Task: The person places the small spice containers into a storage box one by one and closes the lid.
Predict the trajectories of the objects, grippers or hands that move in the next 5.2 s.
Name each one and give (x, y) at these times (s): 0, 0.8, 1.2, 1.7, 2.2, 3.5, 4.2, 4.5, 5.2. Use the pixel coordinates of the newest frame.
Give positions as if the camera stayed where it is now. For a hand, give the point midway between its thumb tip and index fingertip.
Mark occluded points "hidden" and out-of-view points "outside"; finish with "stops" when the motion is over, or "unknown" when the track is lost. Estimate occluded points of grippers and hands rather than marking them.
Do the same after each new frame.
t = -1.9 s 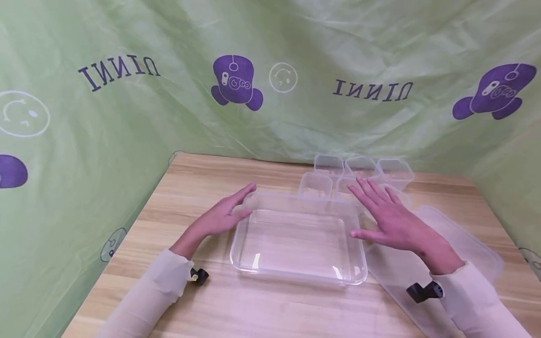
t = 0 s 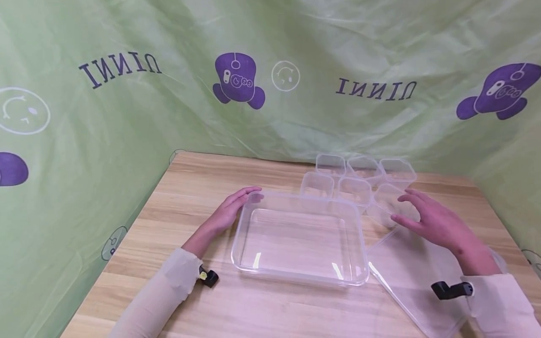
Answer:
small clear plastic container: (392, 205) (393, 204) (392, 204) (392, 205) (394, 203) (378, 194) (328, 197) (308, 205) (283, 211)
right hand: (398, 209) (400, 217) (400, 219) (402, 219) (407, 220) (393, 211) (344, 214) (325, 219) (295, 226)

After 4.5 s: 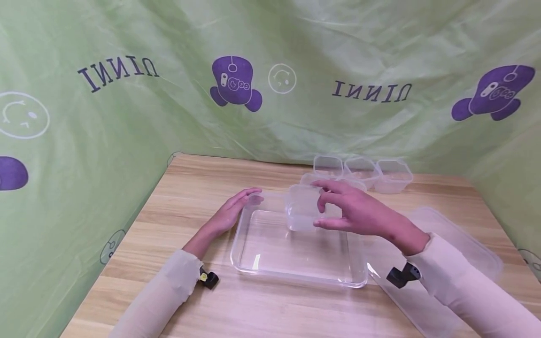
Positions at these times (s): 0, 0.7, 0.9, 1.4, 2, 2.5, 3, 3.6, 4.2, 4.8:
small clear plastic container: (304, 207) (280, 213) (275, 212) (269, 211) (265, 211) (263, 214) stops
right hand: (322, 220) (292, 228) (291, 225) (283, 222) (278, 221) (275, 224) (272, 228) (272, 227) (273, 217) (302, 196)

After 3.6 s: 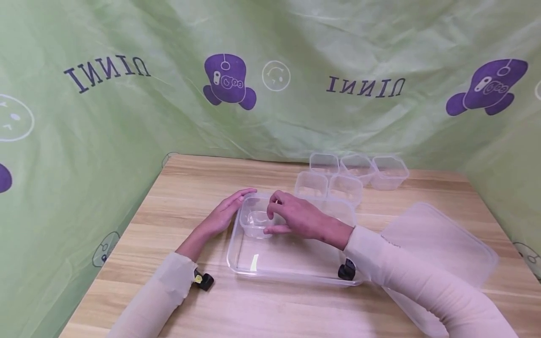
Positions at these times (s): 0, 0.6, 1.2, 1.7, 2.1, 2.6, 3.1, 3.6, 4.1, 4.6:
right hand: (268, 227) (269, 217) (298, 195) (338, 185) (363, 181) (386, 172) (390, 172) (390, 175) (391, 174) (396, 170)

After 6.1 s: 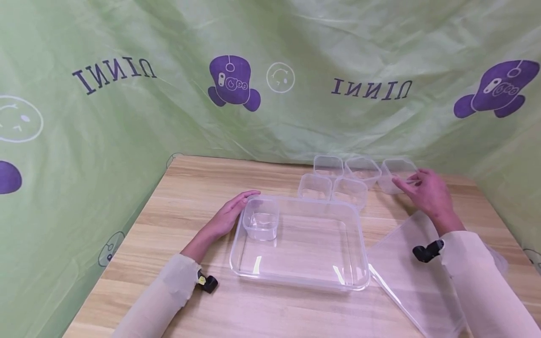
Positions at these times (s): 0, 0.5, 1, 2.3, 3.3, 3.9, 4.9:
small clear plastic container: (397, 176) (404, 178) (411, 178) (376, 174) (307, 221) (286, 238) (263, 250)
right hand: (404, 183) (412, 187) (419, 187) (388, 187) (326, 234) (302, 251) (281, 264)

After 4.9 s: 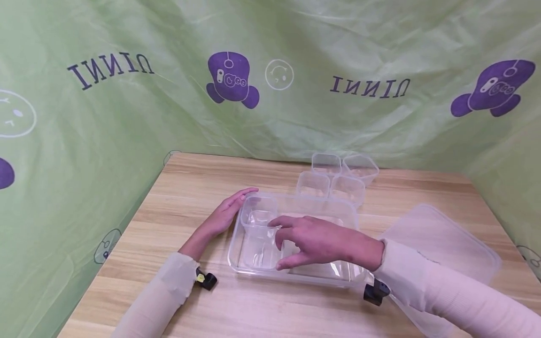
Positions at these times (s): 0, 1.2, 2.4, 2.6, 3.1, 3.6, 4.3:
right hand: (280, 261) (277, 259) (272, 261) (270, 259) (271, 248) (287, 236) (321, 211)

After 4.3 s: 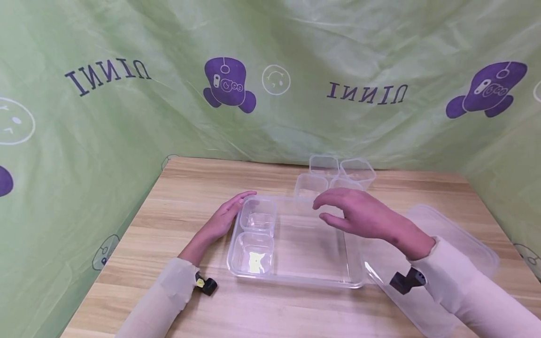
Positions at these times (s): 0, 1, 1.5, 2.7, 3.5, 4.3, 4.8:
right hand: (319, 214) (362, 175) (369, 175) (368, 181) (367, 187) (369, 186) (374, 184)

